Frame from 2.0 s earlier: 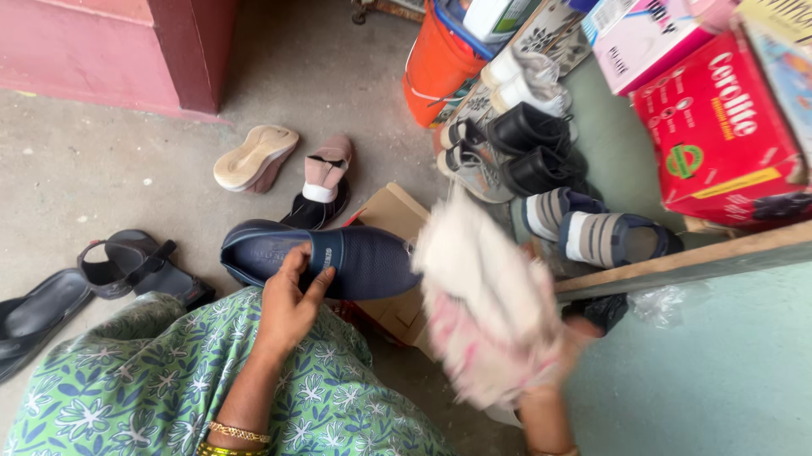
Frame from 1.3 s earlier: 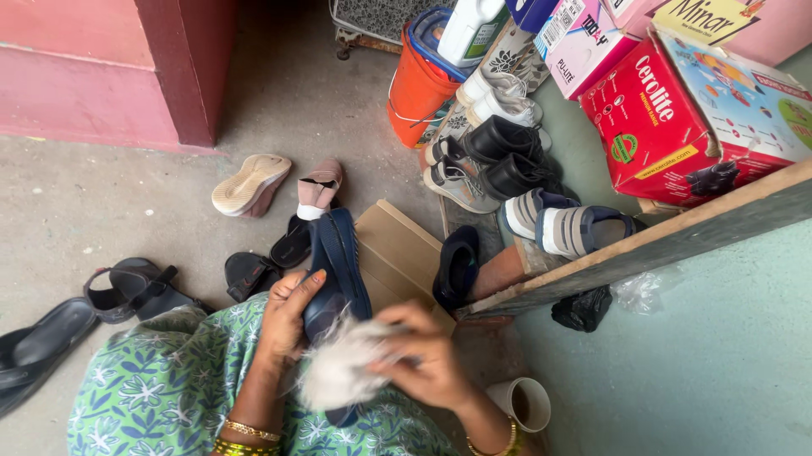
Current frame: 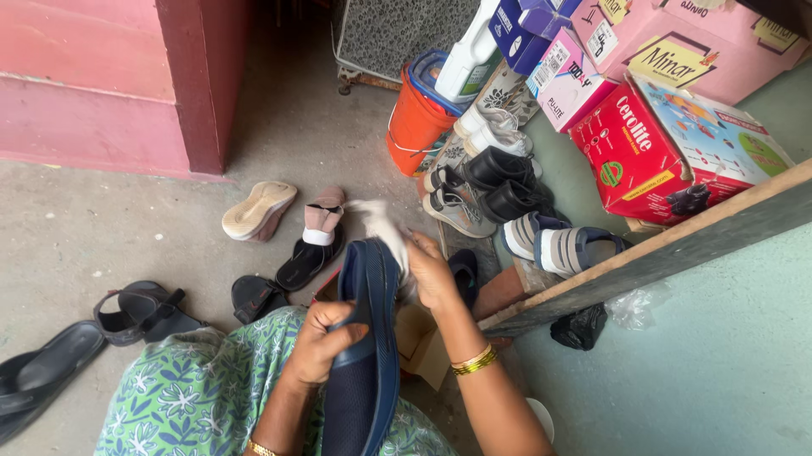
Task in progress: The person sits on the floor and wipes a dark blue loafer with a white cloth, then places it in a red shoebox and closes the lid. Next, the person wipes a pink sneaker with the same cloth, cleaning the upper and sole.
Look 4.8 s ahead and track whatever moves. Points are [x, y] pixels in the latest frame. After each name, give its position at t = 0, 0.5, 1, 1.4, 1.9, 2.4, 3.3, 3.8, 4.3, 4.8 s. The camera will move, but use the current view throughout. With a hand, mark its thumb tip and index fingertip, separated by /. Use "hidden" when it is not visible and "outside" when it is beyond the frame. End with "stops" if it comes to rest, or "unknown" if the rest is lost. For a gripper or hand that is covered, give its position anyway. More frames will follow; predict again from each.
dark blue loafer: [362, 348] [389, 287] [352, 277] [361, 305] [338, 318] [349, 323] [376, 339] [373, 301] [353, 311] [350, 306]
white cloth: [387, 241] [425, 285] [385, 302] [379, 270] [377, 283] [374, 285] [418, 365] [400, 349] [398, 353] [384, 351]
left hand: [364, 332]/[353, 345] [388, 338]/[381, 315] [375, 334]/[390, 291] [365, 330]/[366, 301] [343, 325]/[305, 330] [342, 326]/[305, 335] [377, 336]/[349, 329] [340, 276]/[341, 269] stops
right hand: [397, 236]/[389, 227] [437, 284]/[444, 246] [387, 304]/[394, 276] [377, 263]/[379, 249] [380, 273]/[387, 271] [387, 284]/[393, 283] [403, 362]/[398, 314] [391, 331]/[399, 308] [361, 335]/[370, 312] [373, 324]/[380, 307]

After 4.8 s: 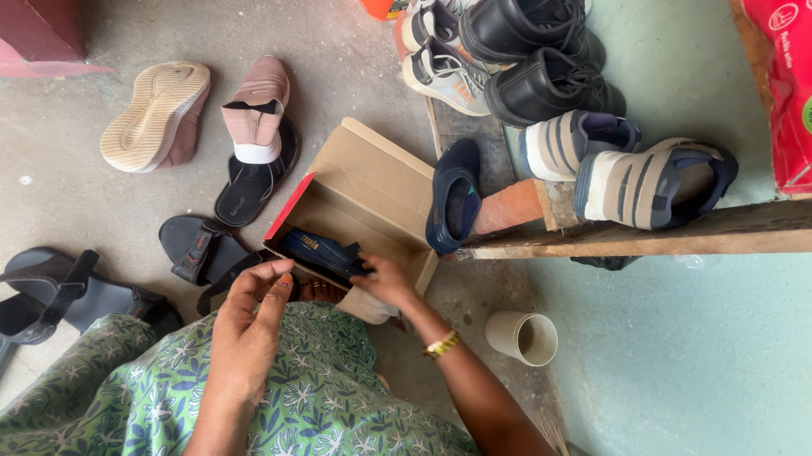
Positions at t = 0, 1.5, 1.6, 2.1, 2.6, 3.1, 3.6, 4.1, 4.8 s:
dark blue loafer: [454, 196] [312, 242] [296, 247] [251, 231] [205, 273] [210, 282] [290, 310] [344, 306] [346, 307]
white cloth: [372, 305] [389, 347] [372, 362] [264, 428] [291, 451] outside [369, 404] [365, 418] [350, 398]
left hand: [283, 284]/[289, 265] [319, 317]/[260, 238] [289, 330]/[236, 236] [239, 299]/[200, 244] [106, 325]/[170, 261] [103, 343]/[204, 274] [160, 361]/[285, 308] [307, 348]/[355, 323] [288, 357]/[332, 294]
right hand: [355, 276]/[363, 251] [394, 301]/[386, 291] [379, 310]/[372, 295] [294, 394]/[295, 346] [303, 442]/[288, 427] [318, 452]/[314, 438] [361, 401]/[374, 364] [386, 391]/[373, 381] [341, 408]/[348, 398]

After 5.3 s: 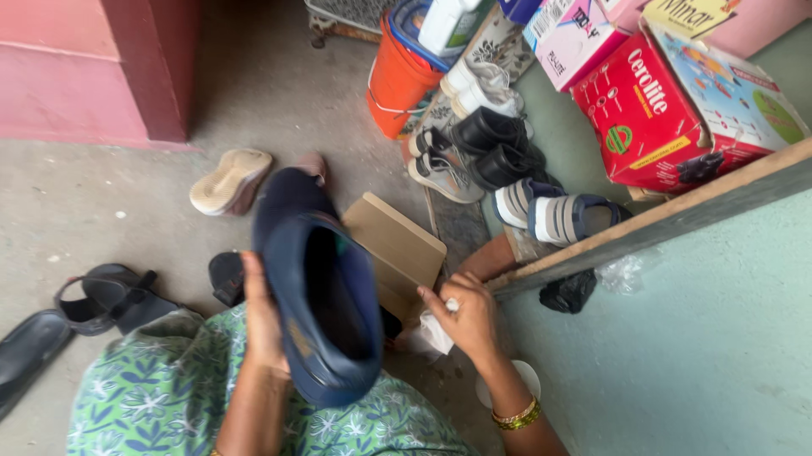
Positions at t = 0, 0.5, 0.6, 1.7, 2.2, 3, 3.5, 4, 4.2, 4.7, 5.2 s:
dark blue loafer: [317, 286] [370, 319] [393, 329] [360, 268] [361, 268] [367, 270] [374, 267] stops
white cloth: [429, 333] hidden hidden [406, 331] [402, 331] [400, 348] [404, 390] [401, 382] [400, 372] [403, 351] [413, 331]
red Walkaroo shoebox: [391, 260] [391, 260] [391, 260] [391, 260] [391, 260] [391, 260] [391, 260] [384, 260] [373, 270] stops
left hand: [246, 258]/[321, 245] [335, 291]/[379, 286] [361, 300]/[415, 297] [405, 337]/[424, 347] [406, 336]/[424, 346] [405, 330]/[422, 337] [351, 290]/[364, 291] [334, 241]/[325, 238] [327, 271]/[314, 262] [321, 313]/[315, 288] [322, 321]/[315, 292]
right hand: [422, 292]/[445, 301] [404, 309]/[410, 284] [421, 320]/[429, 287] [379, 305]/[383, 269] [378, 295]/[381, 263] [392, 307]/[388, 286] [403, 366]/[396, 368] [427, 355]/[420, 351] [420, 342]/[417, 337] [409, 309]/[423, 302] [433, 288]/[432, 283]

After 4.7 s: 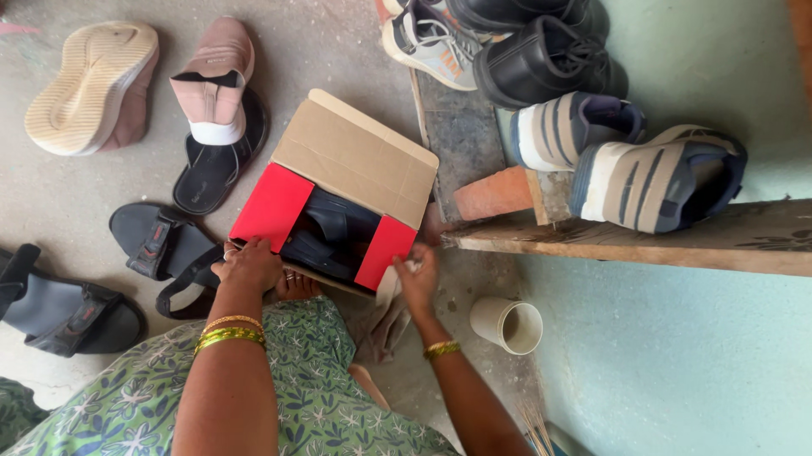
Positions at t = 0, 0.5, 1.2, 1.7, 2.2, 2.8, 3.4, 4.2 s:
white cloth: [388, 310] [399, 289] [401, 325] [376, 332] [382, 332] [388, 340] [399, 349] [435, 330]
red Walkaroo shoebox: [336, 209] [339, 214] [330, 241] [332, 240] [326, 245] [338, 257] [360, 263] [291, 231]
left hand: [277, 283]/[267, 243] [279, 294]/[267, 250] [243, 217]/[238, 229] [260, 230]/[241, 232] [266, 239]/[230, 227] [289, 241]/[242, 229] [330, 271]/[276, 216] [175, 262]/[133, 220]
right hand: [394, 258]/[412, 248] [424, 236]/[424, 222] [381, 317]/[397, 277] [373, 311]/[378, 284] [386, 304]/[402, 288] [392, 313]/[387, 307] [408, 316]/[400, 308] [452, 303]/[456, 270]

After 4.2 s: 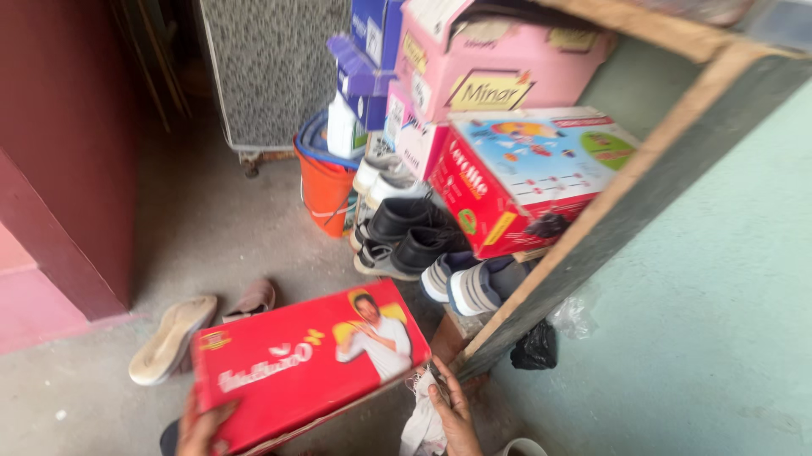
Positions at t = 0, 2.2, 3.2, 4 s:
white cloth: [425, 418] hidden [403, 414] [295, 381]
red Walkaroo shoebox: [311, 365] [566, 122] stops
left hand: [234, 379]/[213, 365] [542, 133]/[453, 112] [267, 369]/[258, 360] [342, 395]/[315, 388]
right hand: [430, 389]/[432, 364] [413, 417]/[417, 394] [404, 368]/[395, 363] [283, 356]/[278, 346]

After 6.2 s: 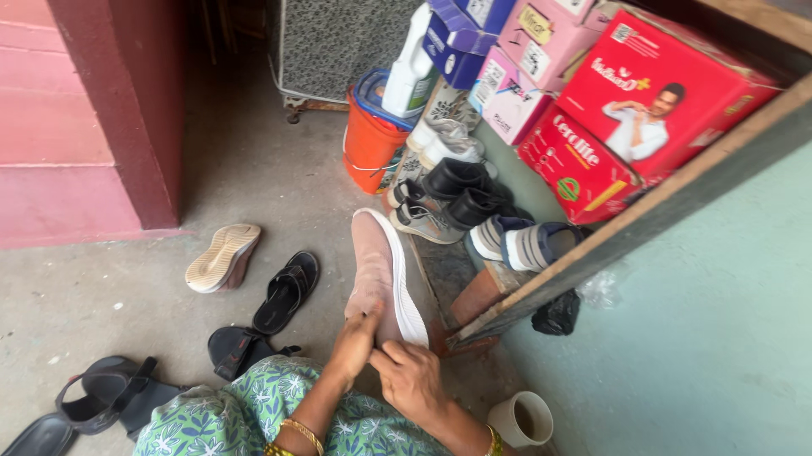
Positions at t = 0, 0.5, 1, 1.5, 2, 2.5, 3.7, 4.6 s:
white cloth: hidden [431, 374] [416, 294] [415, 299] [360, 337] [411, 307] [434, 369] [385, 347]
pink sneaker: [383, 281] [378, 273] [376, 283] [385, 285] [372, 293] [375, 307] [413, 293] [364, 293]
left hand: [380, 302]/[379, 323] [357, 296]/[374, 295] [350, 306]/[367, 313] [355, 307]/[371, 321] [332, 301]/[352, 319] [354, 316]/[363, 316] [404, 300]/[406, 294] [365, 310]/[364, 316]
right hand: [383, 365]/[374, 358] [453, 336]/[445, 315] [397, 329]/[387, 305] [390, 313]/[386, 298] [375, 345]/[369, 329] [381, 331]/[385, 323] [444, 314]/[450, 303] [385, 328]/[389, 319]

